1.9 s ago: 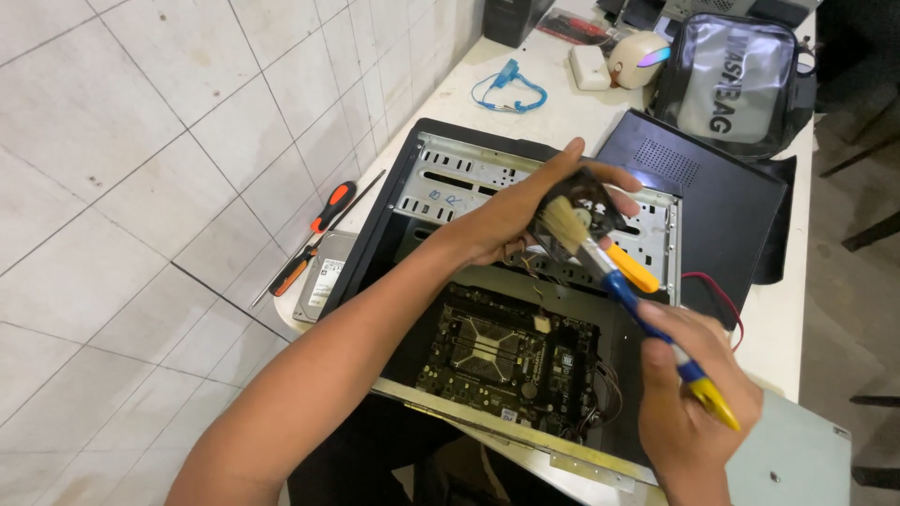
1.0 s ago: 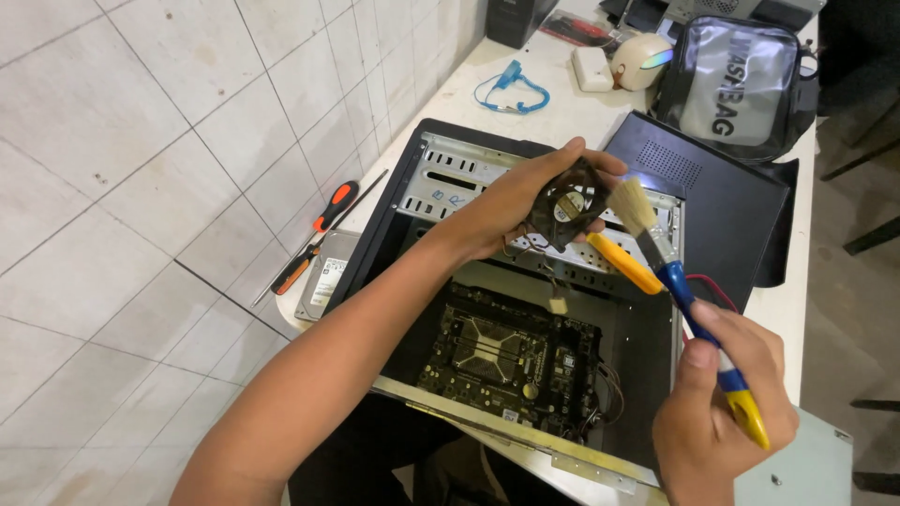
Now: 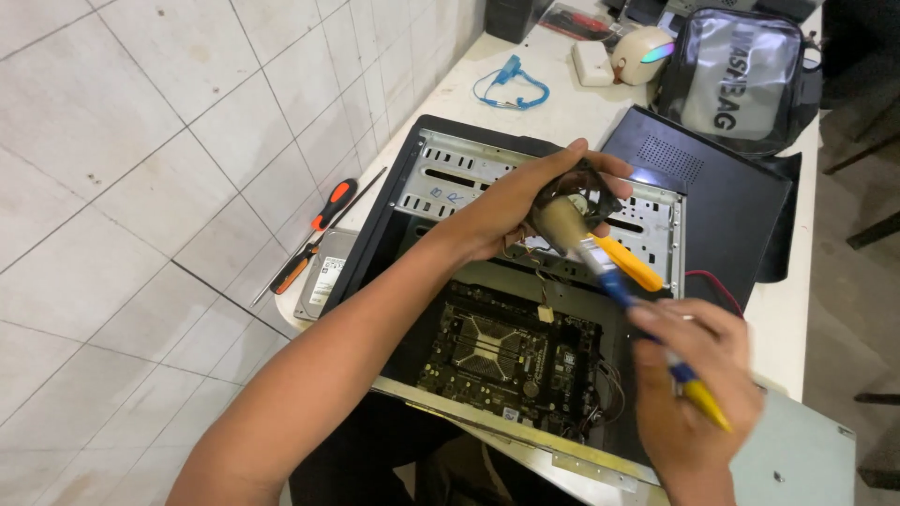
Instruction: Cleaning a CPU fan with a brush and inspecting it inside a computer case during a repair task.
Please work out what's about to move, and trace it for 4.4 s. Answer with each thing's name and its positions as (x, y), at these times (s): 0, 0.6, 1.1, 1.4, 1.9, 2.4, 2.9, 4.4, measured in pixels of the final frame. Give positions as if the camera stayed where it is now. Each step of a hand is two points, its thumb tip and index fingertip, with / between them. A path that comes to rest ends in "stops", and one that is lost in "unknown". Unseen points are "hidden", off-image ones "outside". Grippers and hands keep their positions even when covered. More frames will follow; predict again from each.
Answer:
paintbrush with blue and yellow handle: (630, 305) (624, 302) (697, 297) (692, 296) (636, 316) (667, 303) (664, 306) (631, 307)
left hand: (584, 147)/(629, 176) (588, 155)/(631, 189) (571, 146)/(626, 178) (578, 169)/(615, 185) (577, 141)/(621, 193) (575, 141)/(618, 187) (562, 134)/(609, 183) (566, 138)/(619, 191)
right hand: (642, 336)/(645, 321) (642, 324)/(635, 309) (718, 339)/(715, 309) (713, 329)/(717, 300) (651, 340)/(645, 318) (678, 330)/(677, 304) (686, 323)/(679, 306) (639, 340)/(641, 324)

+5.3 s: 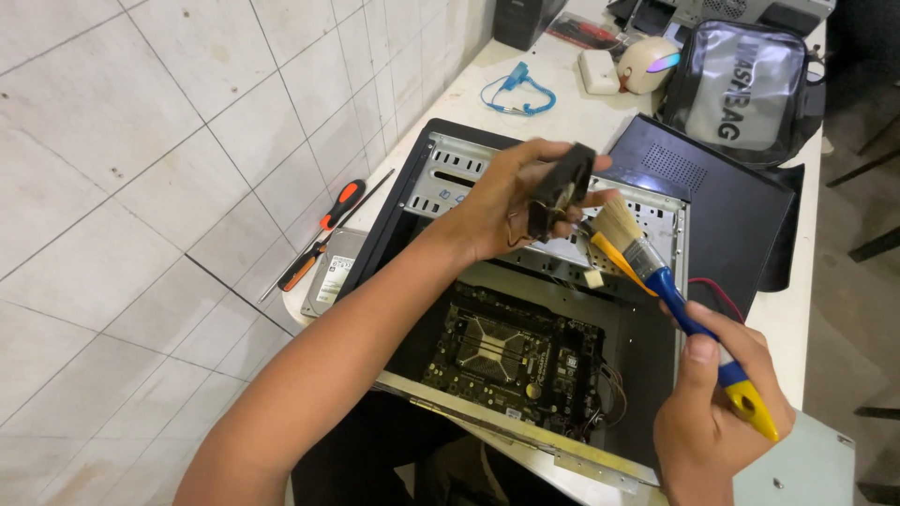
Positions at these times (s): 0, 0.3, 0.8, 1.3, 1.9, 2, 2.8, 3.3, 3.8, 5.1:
small black CPU fan: (560, 193) (559, 213) (561, 204) (568, 221) (562, 215) (569, 218) (562, 209) (577, 236) (575, 228) (573, 223)
paintbrush with blue and yellow handle: (681, 309) (690, 302) (622, 308) (646, 303) (664, 311) (627, 317) (656, 321) (638, 307) (661, 319) (640, 314)
left hand: (569, 150)/(615, 166) (584, 177)/(593, 166) (568, 134)/(604, 194) (579, 149)/(611, 207) (579, 151)/(610, 198) (582, 151)/(611, 202) (572, 138)/(609, 189) (591, 166)/(624, 217) (574, 141)/(637, 194) (565, 131)/(633, 188)
right hand: (704, 329)/(698, 308) (707, 343)/(707, 306) (633, 338)/(629, 308) (661, 339)/(659, 305) (692, 342)/(683, 316) (648, 333)/(631, 316) (676, 334)/(668, 323) (650, 344)/(649, 316) (692, 339)/(676, 322) (661, 340)/(656, 316)

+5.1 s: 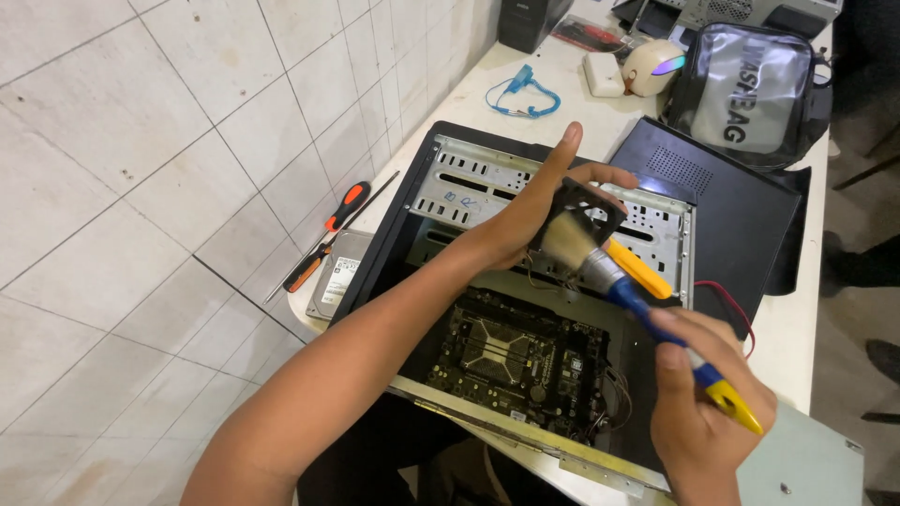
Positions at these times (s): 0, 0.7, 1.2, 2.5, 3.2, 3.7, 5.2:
small black CPU fan: (579, 225) (580, 225) (574, 229) (574, 223) (575, 221) (599, 237) (573, 228)
paintbrush with blue and yellow handle: (647, 316) (630, 317) (661, 326) (690, 317) (645, 332) (708, 347) (705, 299)
left hand: (573, 133)/(640, 190) (573, 133)/(641, 193) (572, 137)/(635, 198) (567, 130)/(636, 187) (571, 134)/(634, 191) (600, 165)/(628, 173) (612, 199)/(584, 188)
right hand: (668, 342)/(663, 318) (645, 338)/(636, 319) (687, 335)/(673, 327) (701, 339)/(694, 323) (673, 356)/(661, 338) (722, 347)/(704, 319) (726, 318)/(724, 295)

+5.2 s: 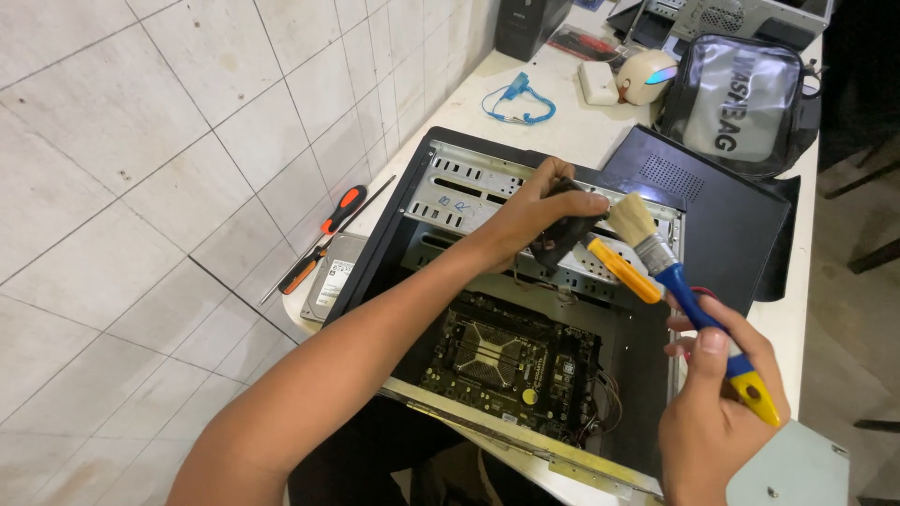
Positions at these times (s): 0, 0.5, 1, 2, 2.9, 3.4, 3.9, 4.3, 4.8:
small black CPU fan: (562, 232) (568, 237) (573, 214) (583, 221) (576, 218) (577, 232) (580, 235) (577, 231) (575, 218)
paintbrush with blue and yellow handle: (689, 302) (665, 303) (626, 316) (639, 318) (681, 301) (662, 298) (669, 303) (638, 310) (654, 305)
left hand: (599, 203)/(573, 193) (599, 188)/(627, 216) (579, 157)/(634, 187) (591, 168)/(640, 198) (584, 157)/(643, 192) (585, 162)/(647, 216) (592, 168)/(647, 222) (582, 172)/(631, 215) (574, 150)/(637, 199)
right hand: (709, 321)/(708, 298) (679, 324)/(676, 302) (639, 345)/(636, 321) (660, 345)/(646, 323) (704, 327)/(698, 305) (675, 330)/(676, 304) (692, 330)/(688, 304) (658, 346)/(649, 319) (672, 336)/(667, 313)

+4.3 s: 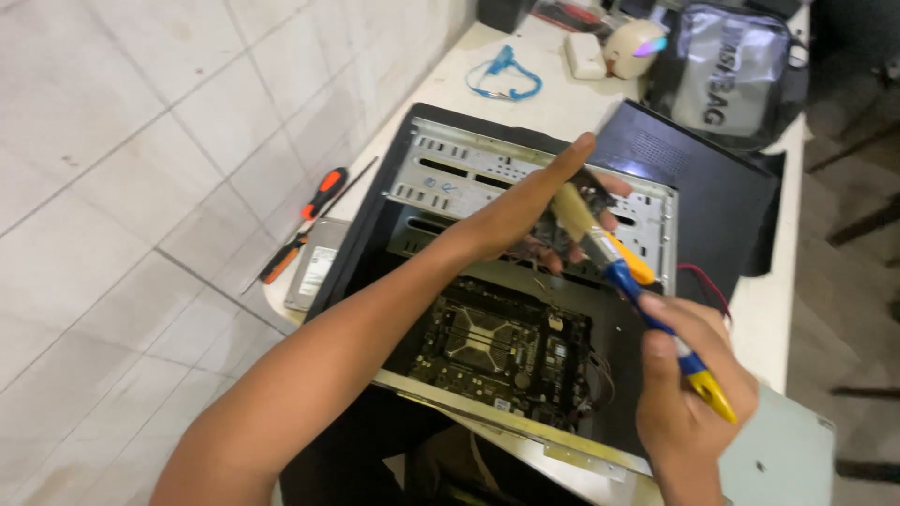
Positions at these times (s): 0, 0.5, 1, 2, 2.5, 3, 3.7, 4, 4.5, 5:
small black CPU fan: (574, 214) (572, 200) (586, 203) (582, 214) (575, 194) (577, 211) (566, 189) (547, 147) (566, 184) (570, 180)
paintbrush with blue and yellow handle: (637, 295) (653, 290) (652, 305) (641, 307) (708, 300) (671, 282) (656, 287) (654, 332) (633, 327) (618, 331)
left hand: (581, 151)/(630, 196) (572, 128)/(636, 179) (593, 136)/(649, 192) (594, 151)/(636, 210) (568, 124)/(643, 179) (567, 136)/(642, 207) (570, 139)/(619, 166) (574, 140)/(590, 137) (595, 199)/(607, 167) (602, 193)/(616, 162)
right hand: (659, 333)/(648, 305) (672, 322)/(666, 297) (676, 327)/(665, 308) (658, 328)/(651, 310) (738, 339)/(729, 316) (691, 327)/(688, 298) (689, 303)/(668, 286) (667, 292)/(653, 323) (630, 286)/(626, 323) (621, 291)/(615, 326)

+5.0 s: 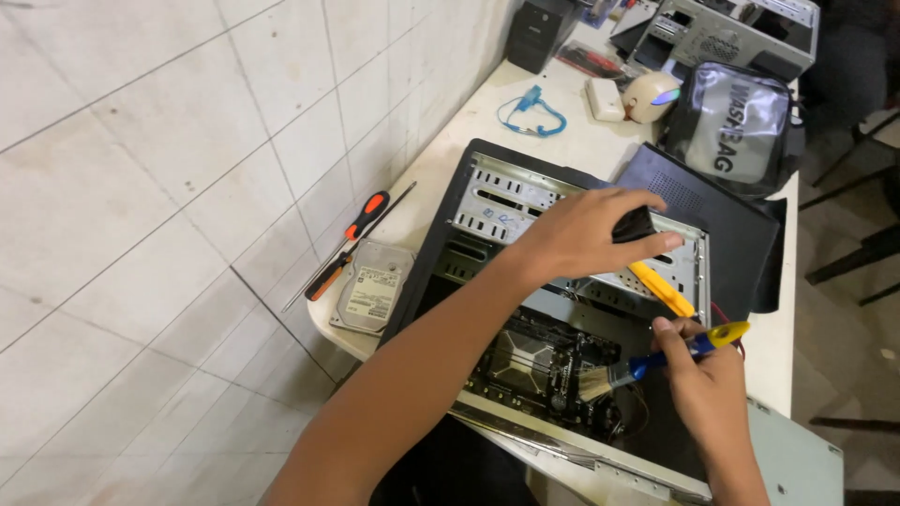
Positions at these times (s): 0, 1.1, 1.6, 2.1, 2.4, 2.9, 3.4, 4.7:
small black CPU fan: (633, 225) (623, 219) (620, 202) (584, 188) stops
paintbrush with blue and yellow handle: (658, 360) (625, 380) (606, 382) (672, 228) (709, 192) (684, 190) (683, 209) (691, 199)
left hand: (676, 241)/(668, 210) (639, 177)/(666, 200) (625, 144)/(656, 181) (586, 133)/(622, 167) (597, 134)/(618, 169) (601, 143)/(602, 163) (579, 137)/(613, 182) (590, 130)/(600, 176)
right hand: (661, 323)/(655, 355) (621, 345)/(615, 376) (595, 356)/(586, 370) (706, 190)/(661, 216) (733, 167)/(702, 173) (702, 176)/(679, 185) (698, 190)/(670, 206) (696, 193)/(672, 183)

